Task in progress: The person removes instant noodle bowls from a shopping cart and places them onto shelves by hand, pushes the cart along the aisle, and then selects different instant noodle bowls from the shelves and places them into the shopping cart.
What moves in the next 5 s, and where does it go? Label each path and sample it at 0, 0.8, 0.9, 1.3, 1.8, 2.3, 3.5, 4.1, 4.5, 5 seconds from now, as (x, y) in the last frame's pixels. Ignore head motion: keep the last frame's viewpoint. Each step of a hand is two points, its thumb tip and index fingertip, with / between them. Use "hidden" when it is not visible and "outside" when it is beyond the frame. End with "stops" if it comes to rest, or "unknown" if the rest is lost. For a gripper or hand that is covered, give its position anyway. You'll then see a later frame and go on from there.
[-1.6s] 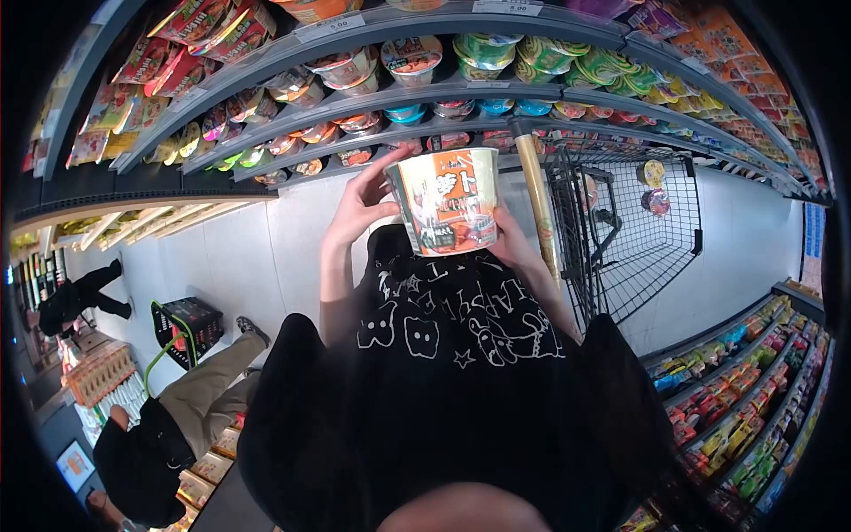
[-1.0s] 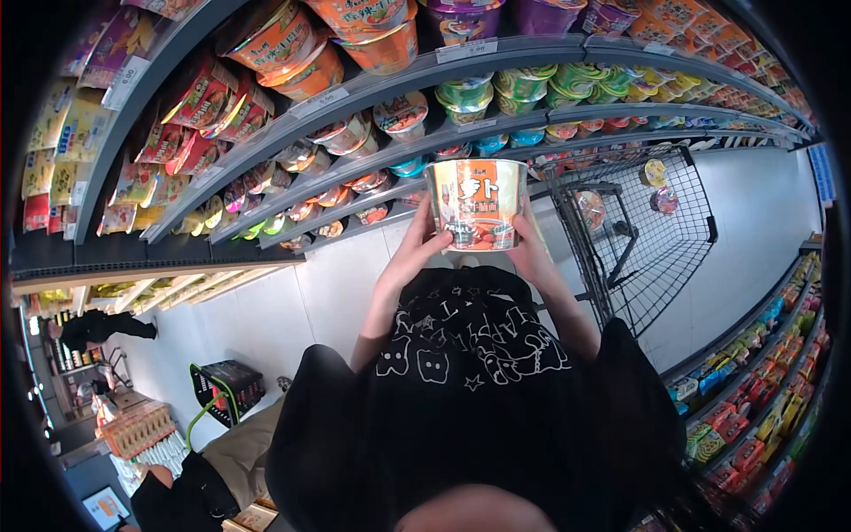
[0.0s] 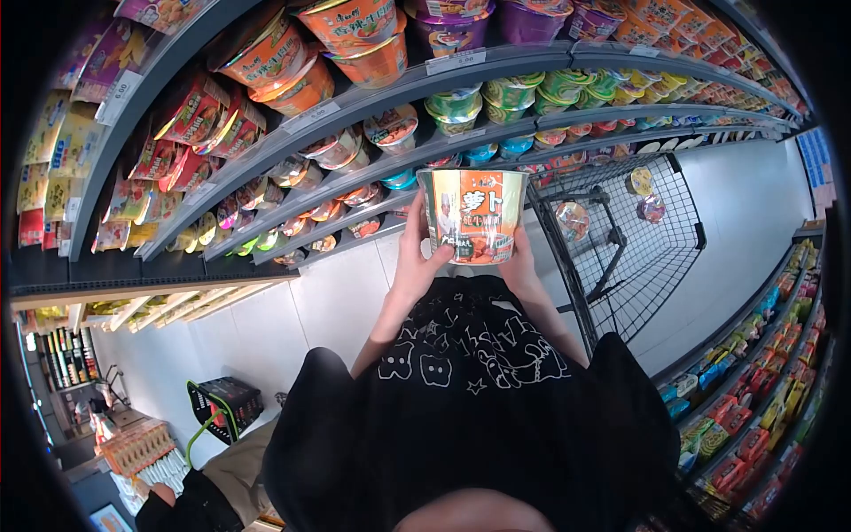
orange and cream noodle bowl: (473, 215) (457, 213) (456, 210) (557, 286) (608, 283) (574, 279) (617, 249) stops
wire shopping cart: (618, 243) (618, 243) (618, 243) (618, 243) (618, 243) (618, 243) (596, 249) (559, 272) (577, 265) (635, 223)
left hand: (455, 246)/(420, 191) (461, 248)/(421, 180) (470, 256)/(429, 182) (566, 298)/(597, 231) (569, 296)/(588, 269) (567, 291)/(582, 268) (541, 297)/(539, 294) (494, 327)/(486, 326) (503, 326)/(499, 318) (563, 283)/(566, 274)
right hand: (521, 224)/(497, 203) (524, 221)/(508, 202) (541, 224)/(529, 203) (629, 283)/(618, 272) (642, 270)/(635, 278) (578, 270)/(579, 269) (534, 225)/(549, 198) (507, 252)/(519, 226) (520, 249)/(525, 226) (567, 217)/(571, 197)

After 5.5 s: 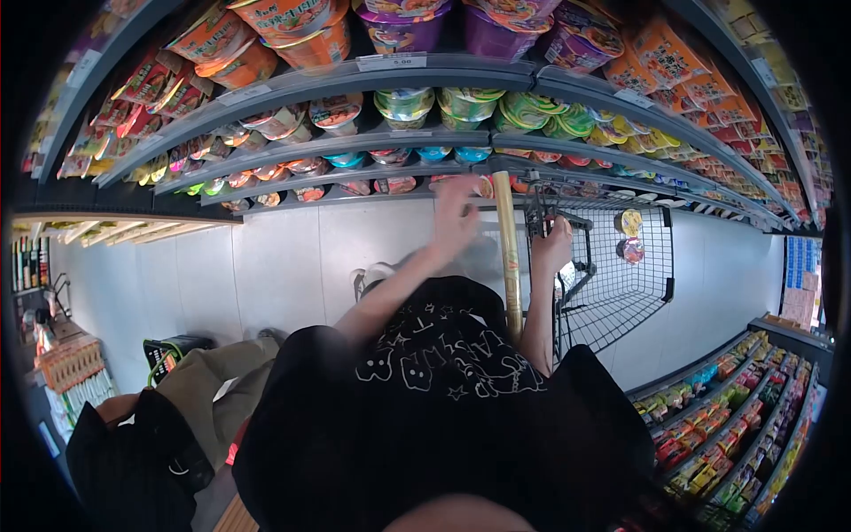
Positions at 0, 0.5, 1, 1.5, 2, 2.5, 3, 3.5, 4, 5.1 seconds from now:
green noodle bowl: (404, 105) (407, 105) (423, 168) (469, 213) (461, 210) (458, 209) (464, 206) (463, 207) (448, 223) (452, 202)
wire shopping cart: (602, 270) (620, 271) (620, 269) (612, 255) stops
left hand: (473, 211)/(475, 191) (418, 100)/(387, 80) (409, 177)/(394, 153) (445, 190)/(442, 157) (436, 187)/(433, 161) (427, 184)/(428, 159) (434, 182)/(434, 156) (427, 182)/(422, 156) (390, 201)/(430, 161) (424, 195)/(421, 172)
right hand: (547, 236)/(554, 220) (574, 235)/(580, 222) (571, 220)/(591, 197) (510, 218)/(516, 181) (503, 211)/(510, 178) (496, 210)/(507, 176) (501, 208)/(514, 172) (498, 210)/(514, 169) (494, 231)/(503, 171) (475, 223)/(497, 173)

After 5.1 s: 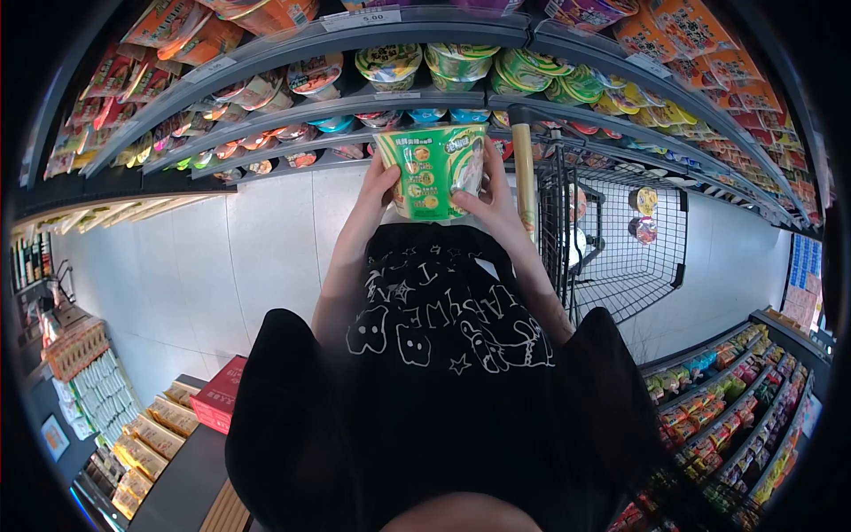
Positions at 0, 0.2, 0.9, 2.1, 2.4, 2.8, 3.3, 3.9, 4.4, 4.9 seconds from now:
orange and cream noodle bowl: (576, 245) (576, 245) (576, 245) (576, 245) (576, 245) (572, 240) (592, 240) (588, 187) (592, 194) (592, 194)
green noodle bowl: (431, 172) (431, 167) (430, 148) (638, 217) (620, 212) (604, 211) stops
left hand: (395, 165)/(397, 138) (397, 159)/(400, 135) (429, 180)/(384, 111) (557, 233)/(572, 216) (555, 226)/(568, 213) (556, 223)/(568, 214) (568, 220)/(576, 214) (566, 220)/(577, 214) (559, 239)/(561, 232) (468, 194)/(479, 192)
right hand: (453, 198)/(484, 139) (453, 192)/(484, 136) (462, 182)/(488, 129) (643, 238)/(645, 236) (620, 226)/(621, 226) (586, 237)/(593, 244) (592, 255)/(591, 263) (593, 203)/(600, 211) (532, 95)/(529, 83) (466, 46)/(462, 55)

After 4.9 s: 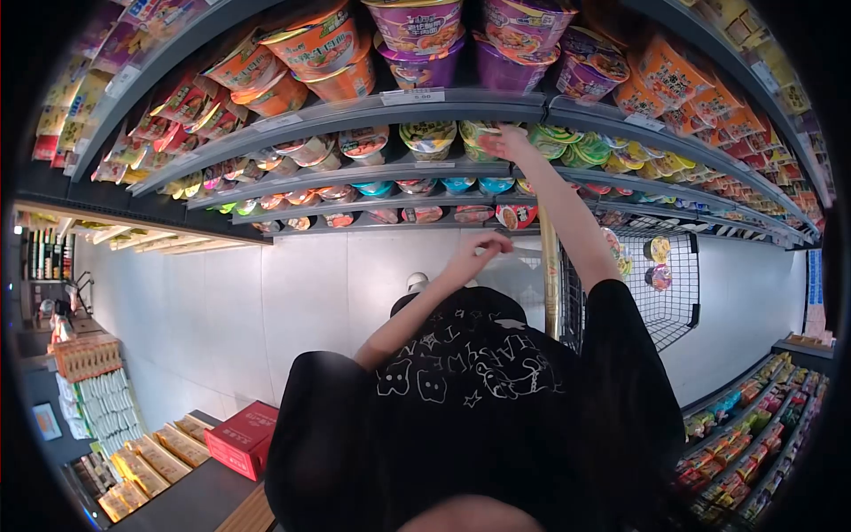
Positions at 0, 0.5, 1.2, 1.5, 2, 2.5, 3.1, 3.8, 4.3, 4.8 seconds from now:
green noodle bowl: (487, 138) (455, 204) (509, 232) (512, 224) (510, 226) (507, 226) (516, 234) (539, 214) (551, 252) (645, 290)
left hand: (500, 249)/(509, 248) (404, 219)/(408, 207) (470, 223)/(481, 220) (476, 223)/(485, 222) (472, 226)/(482, 227) (480, 231)/(482, 225) (490, 241)/(487, 221) (514, 266)/(485, 194) (507, 292)/(505, 214) (581, 300)/(590, 272)
right hand: (494, 121)/(491, 129) (488, 212)/(481, 204) (549, 239)/(550, 209) (552, 232)/(548, 206) (550, 232)/(544, 207) (545, 233)/(538, 211) (554, 241)/(545, 211) (563, 237)/(546, 212) (567, 267)/(560, 245) (634, 324)/(619, 312)

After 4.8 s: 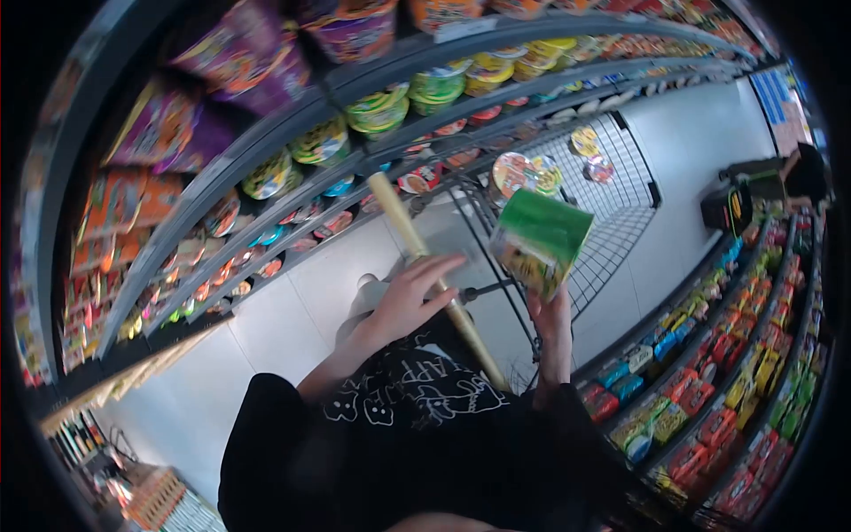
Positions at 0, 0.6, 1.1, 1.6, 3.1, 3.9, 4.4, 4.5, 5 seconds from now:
green noodle bowl: (541, 241) (569, 189) (615, 143) stops
yellow noodle bowl: (489, 69) (489, 69) (489, 69) (489, 69) (489, 69) (489, 69) (471, 79) (471, 78) (475, 110)
wire shopping cart: (558, 219) (558, 219) (558, 219) (551, 203) (582, 213) (625, 178) (637, 162) stops
left hand: (455, 294)/(455, 254) (471, 297)/(468, 293) (469, 295)/(468, 290) (458, 302)/(459, 292) (518, 281)/(511, 272) (604, 254)/(596, 249) (631, 221)/(632, 221) (634, 212)/(638, 213) (504, 142)/(475, 114)
right hand: (560, 269)/(537, 261) (571, 189)/(566, 191) (528, 214)/(534, 219) (507, 242)/(510, 244) (493, 225)/(497, 185) (581, 168)/(587, 149) (509, 46)/(508, 50) (512, 48)/(514, 48) (551, 80)/(543, 87)

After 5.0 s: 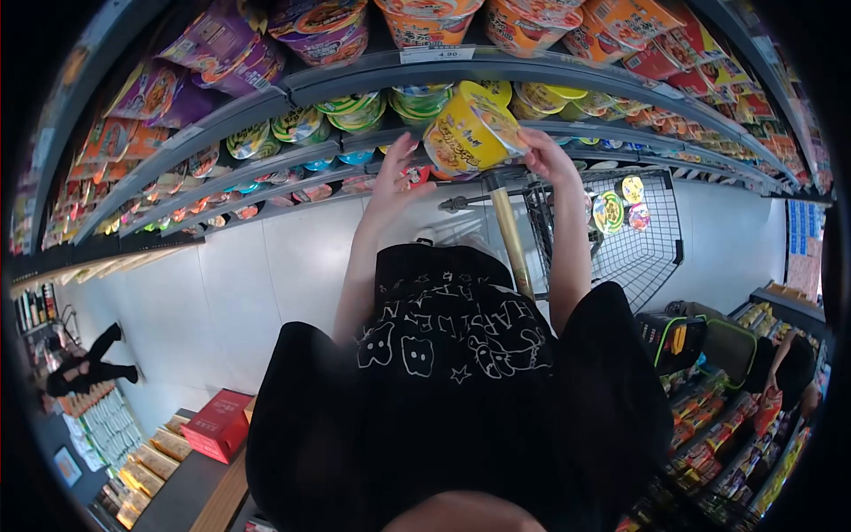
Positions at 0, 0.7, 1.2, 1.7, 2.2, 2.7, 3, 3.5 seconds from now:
yellow noodle bowl: (473, 132) (425, 175) (450, 172) (499, 180) (517, 187) (512, 186) (577, 248) (635, 269)
left hand: (433, 182)/(418, 145) (411, 202)/(386, 171) (429, 207)/(398, 183) (463, 222)/(433, 204) (484, 227)/(479, 202) (441, 198)/(466, 165) (570, 231)/(577, 198) (609, 280)/(616, 261)
right hand: (525, 129)/(515, 134) (497, 126)/(466, 117) (519, 180)/(506, 112) (533, 159)/(491, 135) (555, 155)/(505, 117) (532, 260)/(603, 169) (599, 284)/(617, 243) (641, 278)/(631, 286)

